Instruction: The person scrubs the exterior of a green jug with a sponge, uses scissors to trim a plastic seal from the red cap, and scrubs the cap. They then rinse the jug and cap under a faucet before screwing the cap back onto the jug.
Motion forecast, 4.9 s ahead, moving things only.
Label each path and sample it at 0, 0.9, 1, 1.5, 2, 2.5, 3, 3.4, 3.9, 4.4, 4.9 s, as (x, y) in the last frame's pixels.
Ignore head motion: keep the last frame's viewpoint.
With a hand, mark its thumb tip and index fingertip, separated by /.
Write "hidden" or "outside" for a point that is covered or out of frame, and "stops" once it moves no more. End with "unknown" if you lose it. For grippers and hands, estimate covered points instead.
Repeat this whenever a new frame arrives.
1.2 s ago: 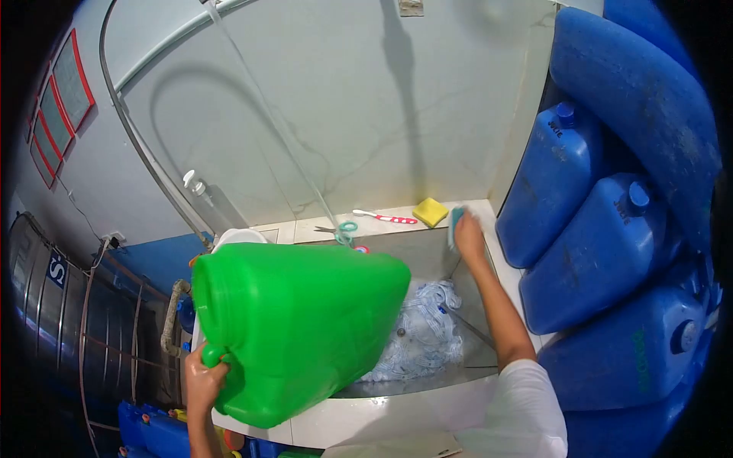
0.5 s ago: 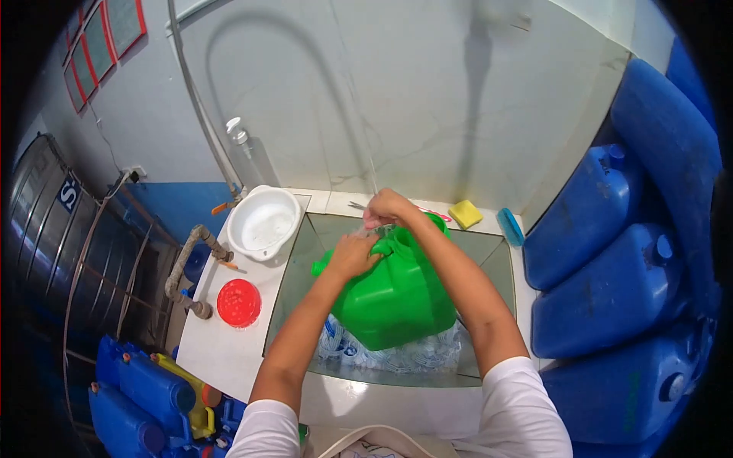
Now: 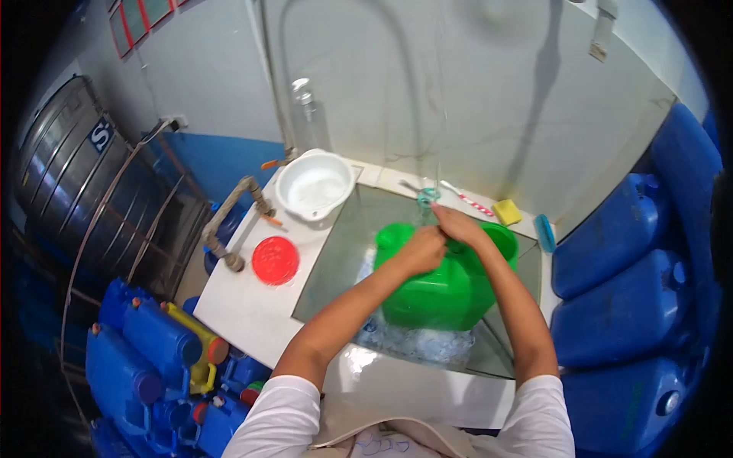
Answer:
green plastic jug: (442, 278) (448, 329) stops
large red cap: (275, 260) (311, 234) (356, 217) (427, 226) (428, 203) (438, 194) (428, 199) (456, 204) (533, 278) (523, 357) (509, 352)
small red cap: hidden hidden (283, 264) (283, 264) (283, 264) (283, 264) (340, 259) (381, 254) (426, 249) (424, 332) (417, 323)
left hand: (442, 246)/(444, 238) (320, 225)/(302, 192) (343, 185)/(358, 191) (420, 195)/(425, 199) (422, 224)/(430, 219) (401, 209)/(408, 199) (290, 261)/(284, 256) (434, 190)/(439, 197) (432, 235)/(435, 238) (434, 335)/(433, 320) (435, 349)/(439, 330)
right hand: (433, 201)/(433, 210) (448, 186)/(444, 191) (435, 169)/(432, 173) (431, 168)/(425, 172) (435, 160)/(428, 166) (432, 222)/(427, 217) (437, 228)/(425, 219) (458, 232)/(450, 221) (557, 268)/(547, 268) (545, 339)/(541, 330) (522, 336)/(538, 324)

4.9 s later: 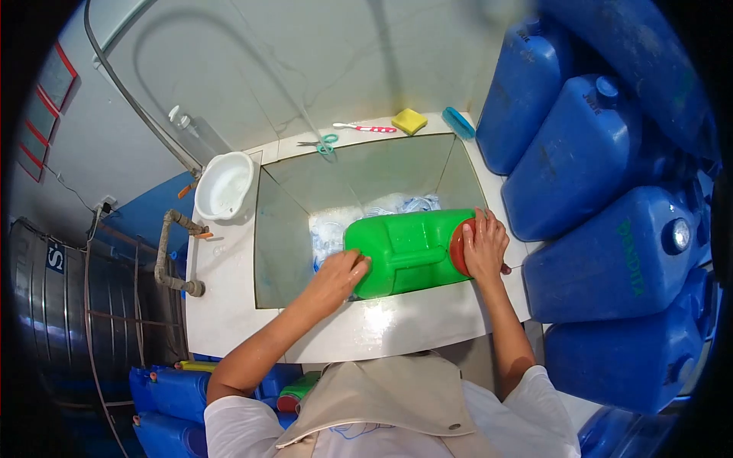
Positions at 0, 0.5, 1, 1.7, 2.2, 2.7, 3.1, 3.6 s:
green plastic jug: (408, 253) (414, 248) (396, 237) (351, 230) (353, 213) (356, 235) (281, 259) (209, 452)
large red cap: (462, 248) (474, 246) (451, 212) (305, 177) (342, 148) (345, 202) (193, 262) hidden
small red cap: (344, 258) (335, 252) (328, 247) (288, 287) (267, 202) (272, 279) (263, 417) outside
left hand: (371, 276)/(365, 255) (399, 286)/(395, 266) (406, 239)/(388, 228) (303, 221)/(295, 216) (312, 173)/(300, 163) (311, 243)/(310, 235) (212, 338)/(206, 323) outside
right hand: (466, 227)/(478, 208) (492, 225)/(499, 240) (475, 192)/(482, 204) (304, 122)/(304, 128) (299, 120)/(294, 125) (341, 141)/(348, 145) (390, 128)/(380, 131) (159, 337)/(154, 321)

